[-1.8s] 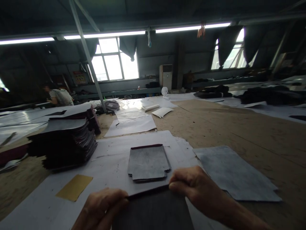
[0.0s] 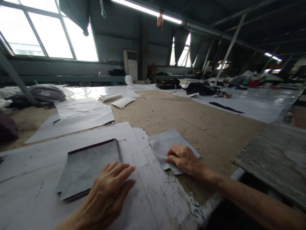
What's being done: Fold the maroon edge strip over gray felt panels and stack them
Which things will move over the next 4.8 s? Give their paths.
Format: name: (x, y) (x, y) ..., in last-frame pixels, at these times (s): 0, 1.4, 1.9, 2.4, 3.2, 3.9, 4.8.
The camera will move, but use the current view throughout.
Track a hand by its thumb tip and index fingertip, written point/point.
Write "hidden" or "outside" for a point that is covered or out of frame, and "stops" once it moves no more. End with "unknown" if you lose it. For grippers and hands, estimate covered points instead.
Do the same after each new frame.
gray felt panel with maroon edge: (175, 149) (231, 142) outside outside outside outside outside
left hand: (132, 180)/(138, 171) (156, 154)/(157, 149) (90, 214)/(99, 202) (84, 213)/(97, 207) (79, 227)/(96, 219) (77, 227)/(100, 210) (77, 227)/(99, 212)
right hand: (167, 157)/(168, 159) (211, 136)/(205, 145) outside (123, 193)/(116, 190) (122, 204)/(114, 203) (136, 188)/(129, 193) (143, 172)/(139, 175)

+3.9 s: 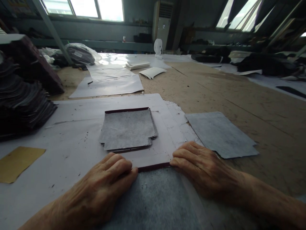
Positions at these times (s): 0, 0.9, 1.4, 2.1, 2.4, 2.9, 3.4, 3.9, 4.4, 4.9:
gray felt panel with maroon edge: (153, 201) (151, 201) (138, 215) (132, 214) (129, 213) (128, 209) (128, 208) (133, 214) (136, 218) (149, 215)
left hand: (124, 179)/(144, 173) (124, 179)/(143, 174) (121, 178)/(139, 174) (107, 182)/(121, 181) (98, 179)/(115, 176) (93, 223)/(112, 203) (92, 227)/(112, 201) outside/(108, 215) outside/(112, 207) unknown
right hand: (181, 165)/(171, 166) (189, 150)/(184, 152) (150, 178)/(140, 174) (146, 181)/(127, 172) (128, 182)/(123, 185) (131, 178)/(107, 175) (132, 178)/(104, 177) (136, 173)/(112, 170) (130, 182)/(106, 180) (180, 173)/(173, 161)

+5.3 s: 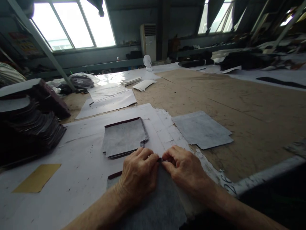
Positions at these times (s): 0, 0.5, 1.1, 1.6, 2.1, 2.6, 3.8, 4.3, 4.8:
gray felt panel with maroon edge: (146, 198) (146, 195) (146, 194) (145, 193) (146, 193) (150, 188) (128, 138) (125, 141) (124, 138)
left hand: (156, 161)/(161, 159) (153, 155)/(156, 160) (149, 161)/(160, 160) (149, 166)/(161, 159) (146, 169)/(164, 151) (148, 167)/(151, 157) (109, 124)/(114, 124) unknown
right hand: (167, 162)/(165, 162) (166, 161)/(165, 161) (166, 159)/(165, 159) (166, 159)/(166, 159) (172, 151)/(167, 150) (159, 159)/(158, 162) (137, 118)/(136, 117) (136, 114)/(138, 115) (184, 138)/(186, 132)

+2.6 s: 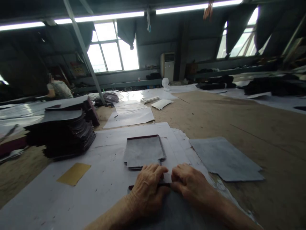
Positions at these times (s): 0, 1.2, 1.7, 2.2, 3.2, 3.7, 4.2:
gray felt panel with maroon edge: (165, 210) (145, 153) (141, 155) (143, 151) stops
gray felt panel with maroon edge: (226, 158) (226, 158) (226, 158) (226, 158) (220, 155) (221, 155) (223, 156)
left hand: (164, 186)/(167, 176) (131, 137)/(134, 138) unknown
right hand: (176, 180)/(175, 183) (155, 135)/(154, 135) (154, 131)/(155, 132) (202, 163)/(204, 157) (216, 162)/(216, 167) (214, 167)/(216, 165) (218, 155)/(218, 162)

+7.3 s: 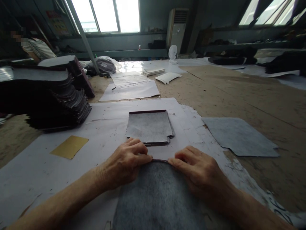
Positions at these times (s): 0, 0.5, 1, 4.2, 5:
gray felt panel with maroon edge: (159, 197) (157, 197) (158, 194) (152, 192) (150, 197)
left hand: (142, 158)/(155, 162) (144, 164)/(155, 164) (143, 164)/(157, 164) (143, 165)/(151, 173) (131, 165)/(142, 165)
right hand: (179, 162)/(169, 164) (178, 171)/(168, 166) (192, 166)/(181, 165) (157, 172)/(155, 168) (159, 168)/(147, 162)

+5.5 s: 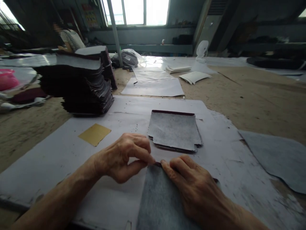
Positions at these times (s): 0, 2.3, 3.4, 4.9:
gray felt panel with maroon edge: (172, 201) (182, 181) (177, 132) (177, 132)
left hand: (145, 164)/(155, 171) (158, 161)/(158, 156) (165, 121)/(163, 108) (171, 168)/(171, 151)
right hand: (177, 176)/(160, 166) (229, 169)/(229, 184) (265, 163)/(267, 158) unknown

